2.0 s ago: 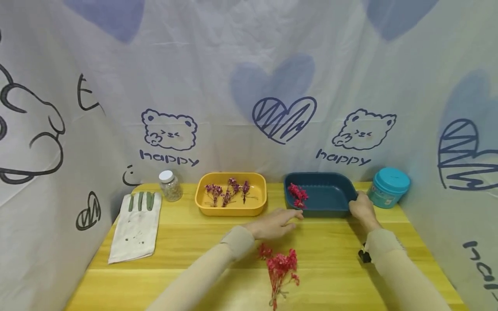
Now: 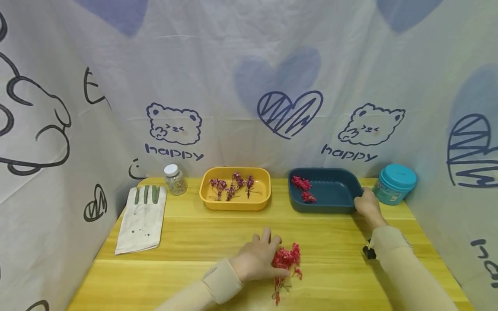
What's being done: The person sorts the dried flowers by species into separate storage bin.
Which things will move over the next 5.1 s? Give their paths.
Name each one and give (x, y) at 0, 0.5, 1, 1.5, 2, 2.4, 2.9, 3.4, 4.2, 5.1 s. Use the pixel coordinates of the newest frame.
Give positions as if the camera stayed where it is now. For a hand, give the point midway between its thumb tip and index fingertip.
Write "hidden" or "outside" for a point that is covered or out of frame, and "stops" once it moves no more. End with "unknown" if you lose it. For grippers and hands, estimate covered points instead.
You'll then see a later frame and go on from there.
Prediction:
red dried flower sprig: (278, 265) (275, 260) (268, 240) (280, 213) (299, 188) (306, 183) (313, 179) (314, 182) (324, 187) (324, 187)
left hand: (282, 253) (273, 248) (267, 230) (279, 206) (292, 182) (299, 175) (306, 175) (308, 177) (303, 173) (294, 201)

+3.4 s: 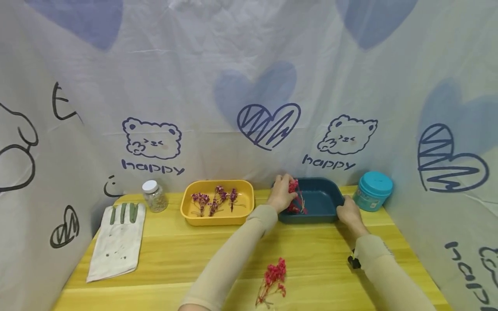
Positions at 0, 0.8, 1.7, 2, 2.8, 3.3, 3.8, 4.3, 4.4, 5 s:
red dried flower sprig: (296, 191) (305, 196) stops
red dried flower sprig: (273, 277) (273, 277) (273, 277) (273, 277) (275, 277) (274, 270) (279, 243) (290, 211) (291, 208) (298, 190)
left hand: (291, 186) (286, 183) (277, 212) (279, 231) (278, 266) (273, 264) (281, 237) (291, 205) (292, 201) (297, 183)

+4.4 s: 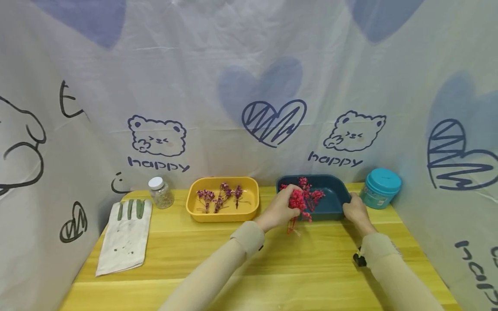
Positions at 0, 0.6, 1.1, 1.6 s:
red dried flower sprig: (296, 206) (304, 188) (307, 183) (325, 196)
left hand: (297, 198) (302, 181) (304, 176) (319, 184)

